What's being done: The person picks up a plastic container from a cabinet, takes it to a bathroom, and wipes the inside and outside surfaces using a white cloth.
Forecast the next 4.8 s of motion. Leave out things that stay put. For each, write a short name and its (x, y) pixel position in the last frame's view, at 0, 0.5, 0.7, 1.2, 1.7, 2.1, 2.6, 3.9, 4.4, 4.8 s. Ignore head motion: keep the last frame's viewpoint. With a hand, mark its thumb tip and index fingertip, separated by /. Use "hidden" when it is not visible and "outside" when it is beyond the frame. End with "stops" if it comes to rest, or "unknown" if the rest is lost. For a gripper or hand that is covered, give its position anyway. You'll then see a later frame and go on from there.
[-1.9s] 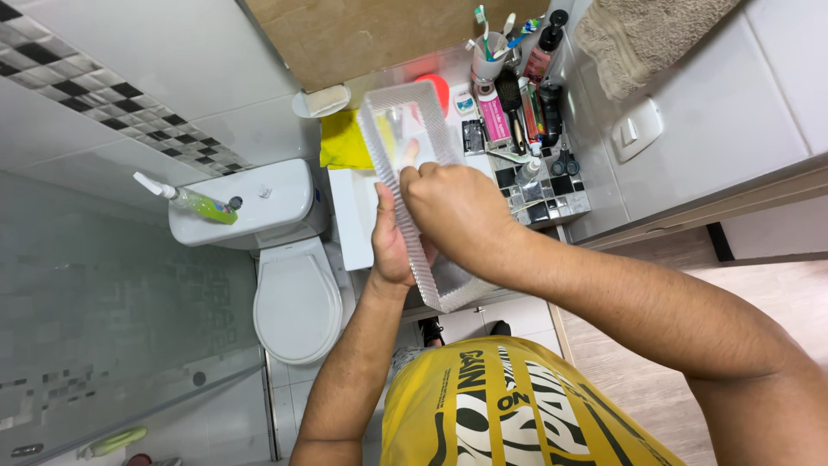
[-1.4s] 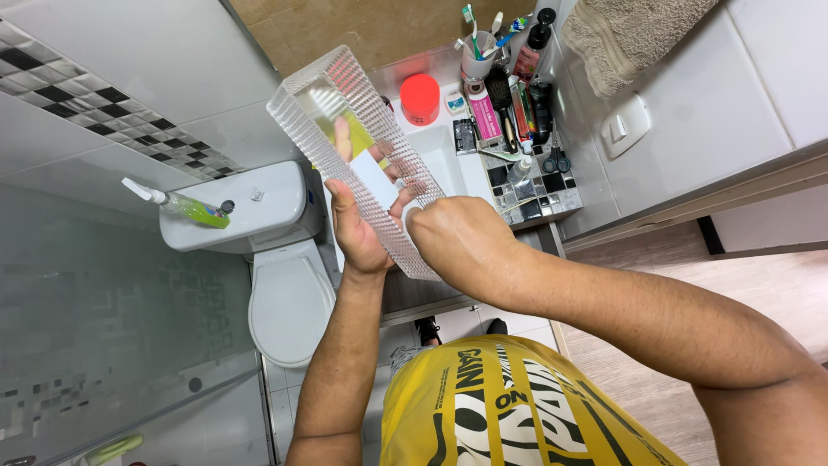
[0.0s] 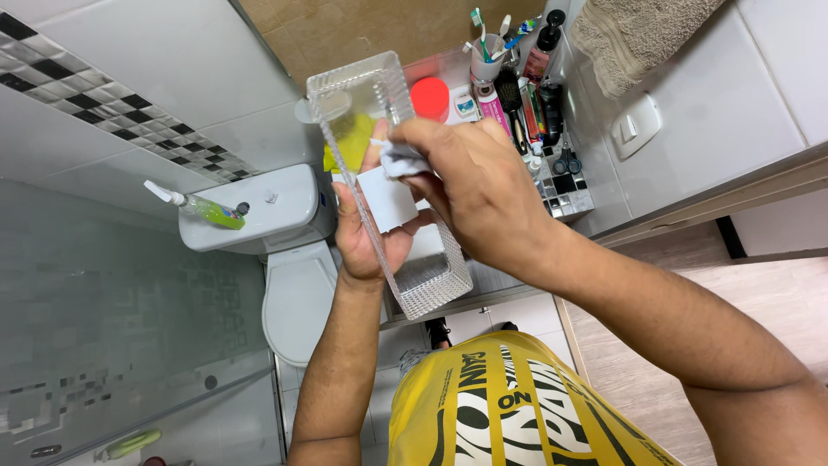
clear ribbed plastic container: (389, 189) (399, 183) (387, 177) (406, 171) (393, 181) (425, 198) (438, 202) (434, 197) (418, 206) (433, 228)
small white cloth: (404, 159) hidden hidden hidden (414, 266) (382, 124) (385, 104) hidden (466, 56) (436, 88)
left hand: (328, 191)/(378, 128) (345, 169)/(401, 130) (333, 165)/(389, 122) (367, 176)/(393, 127) (343, 185)/(384, 126) (371, 182)/(423, 149) (386, 187)/(434, 158) (407, 210)/(431, 169) (362, 201)/(389, 143) (376, 194)/(404, 158)
right hand: (406, 183)/(394, 154) (405, 189)/(414, 189) (419, 240)/(431, 243) (442, 261)/(453, 262) (417, 269)/(417, 259) (403, 170)/(397, 154) (403, 149)/(412, 121) (414, 135)/(449, 123) (474, 69)/(497, 44) (423, 143)/(413, 137)

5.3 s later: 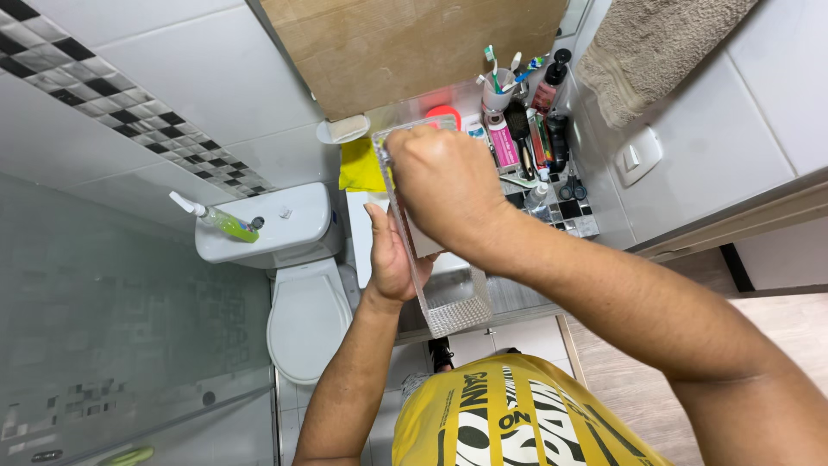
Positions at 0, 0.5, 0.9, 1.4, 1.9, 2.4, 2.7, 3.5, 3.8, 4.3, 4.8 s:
clear ribbed plastic container: (432, 230) (420, 215) (408, 204) (393, 199) (387, 177) (277, 258) (230, 324) (332, 275) (348, 247) (356, 246) (345, 238)
small white cloth: (424, 142) (396, 169) (390, 145) (379, 207) (434, 263) (480, 310) (477, 303) (364, 295) hidden hidden hidden
left hand: (370, 201)/(422, 170) (372, 213)/(410, 181) (356, 194)/(390, 143) (350, 200)/(375, 149) (340, 206)/(393, 161) (334, 275)/(321, 225) (262, 339)/(236, 308) (297, 286)/(318, 218) (292, 265)/(333, 199) (296, 255)/(338, 193) (286, 253)/(323, 185)
right hand: (402, 168)/(409, 157) (399, 170)/(395, 175) (405, 158)/(403, 135) (395, 212)/(390, 206) (421, 254)/(416, 249) (486, 312)/(477, 307) (482, 306)/(472, 299) (377, 311)/(356, 290) (365, 295)/(345, 281) (371, 275)/(353, 264) (402, 307)/(389, 292)

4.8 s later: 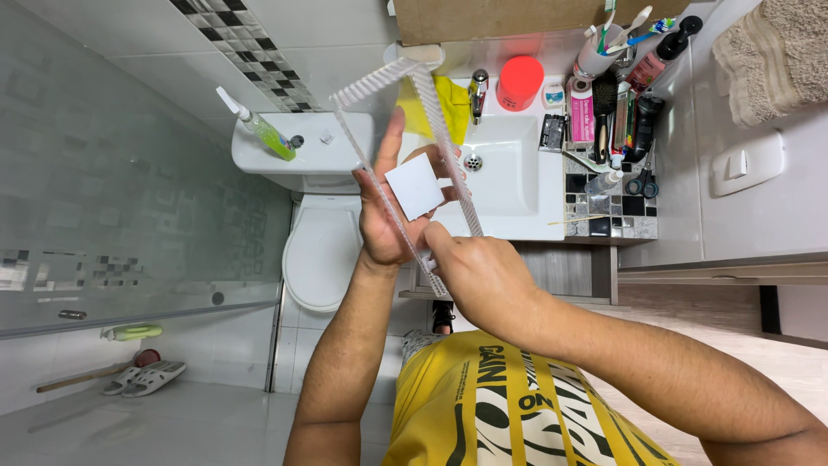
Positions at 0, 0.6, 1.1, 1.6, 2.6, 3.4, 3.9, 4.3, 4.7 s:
clear ribbed plastic container: (411, 175) (413, 193) (394, 189) (406, 184) (437, 187) (431, 175) (429, 175) (353, 192) (367, 199)
small white cloth: hidden (440, 231) (432, 272) hidden hidden hidden (494, 325) (471, 313) (424, 273)
left hand: (350, 176)/(398, 110) (360, 191)/(402, 135) (333, 187)/(380, 123) (349, 197)/(392, 129) (396, 183)/(453, 162) (378, 173)/(414, 115) (384, 178)/(425, 139) (297, 259)/(357, 130) (338, 274)/(392, 152)
right hand: (449, 263)/(440, 244) (440, 275)/(433, 257) (443, 288)/(430, 255) (435, 294)/(424, 281) (472, 284)/(486, 280) (489, 279)/(484, 276) (488, 301)/(486, 304) (486, 326)/(479, 308) (445, 293)/(440, 272)

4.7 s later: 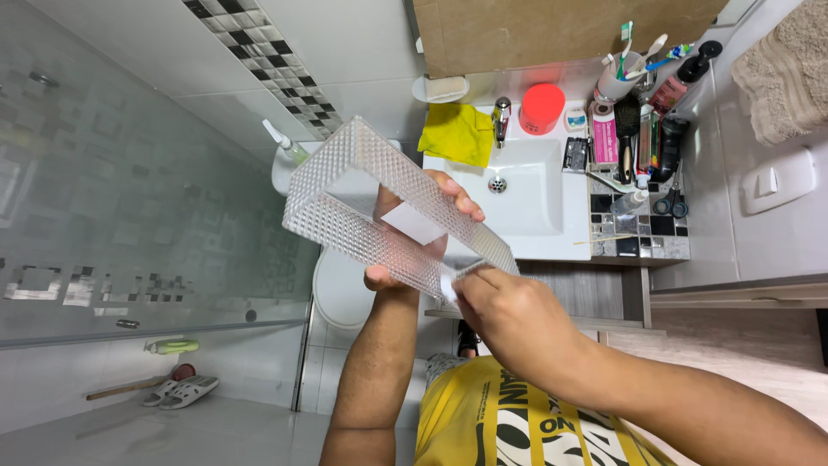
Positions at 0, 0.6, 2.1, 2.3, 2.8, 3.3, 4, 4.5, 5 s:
clear ribbed plastic container: (399, 215) (420, 212) (459, 221) (474, 236) (480, 265) (484, 270) (492, 273) (490, 263) (497, 262)
small white cloth: (449, 286) (415, 241) (565, 196) (551, 209) (509, 176) (475, 265) (484, 242) (490, 261) (499, 199)
left hand: (372, 281)/(421, 175) (432, 237)/(455, 184) (462, 251)/(429, 187) (481, 250)/(447, 186) (491, 276)/(454, 195) (469, 249)/(466, 202) (474, 255)/(481, 205) (470, 231)/(480, 200) (470, 227)/(480, 200)
right hand: (469, 306)/(464, 285) (438, 252)/(422, 229) (575, 195)/(564, 194) (563, 206)/(563, 199) (510, 200)/(508, 173) (489, 285)/(479, 264) (501, 257)/(492, 241) (500, 276)/(493, 263) (507, 221)/(499, 207)

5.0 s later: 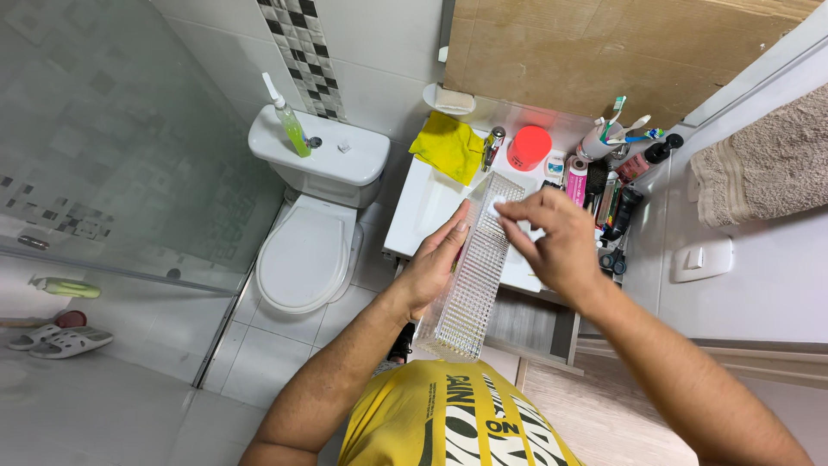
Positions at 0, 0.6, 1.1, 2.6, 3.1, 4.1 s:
clear ribbed plastic container: (474, 267) (476, 275) (464, 259) (463, 286) (438, 259) (445, 311)
small white cloth: (498, 206) (499, 204) (457, 316) (493, 246) (459, 329) hidden
left hand: (459, 228)/(471, 206) (465, 233)/(476, 210) (454, 216)/(467, 205) (468, 234)/(458, 204) (417, 178)/(437, 195) (429, 233)/(440, 227)
right hand: (499, 228)/(497, 212) (500, 232)/(496, 217) (469, 337)/(460, 320) (503, 261)/(503, 248) (481, 347)/(461, 331) (458, 271)/(443, 255)

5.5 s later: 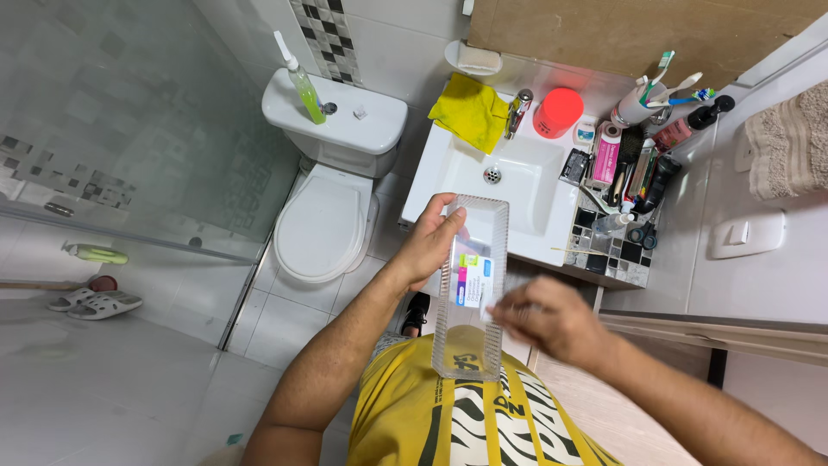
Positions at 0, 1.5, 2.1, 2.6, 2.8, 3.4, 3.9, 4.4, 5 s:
clear ribbed plastic container: (471, 287) (491, 235) (485, 238) (470, 185) (512, 190) (575, 237) (609, 238) stops
small white cloth: (489, 312) (539, 317) (562, 298) (569, 309) (573, 310) (573, 312) (582, 328) (595, 340) (508, 310)
left hand: (463, 213)/(466, 198) (435, 207)/(441, 154) (446, 269)/(436, 226) (437, 215)/(420, 180) (474, 213)/(467, 172) (532, 233)/(553, 196) (564, 241)/(576, 201) (563, 238)/(567, 188) (506, 310)/(508, 304)
right hand: (495, 324)/(491, 313) (555, 323)/(547, 317) (568, 307)/(562, 298) (580, 318)/(574, 310) (581, 319)/(576, 311) (581, 323)/(577, 313) (589, 340)/(583, 333) (602, 348)/(596, 340) (522, 315)/(518, 307)

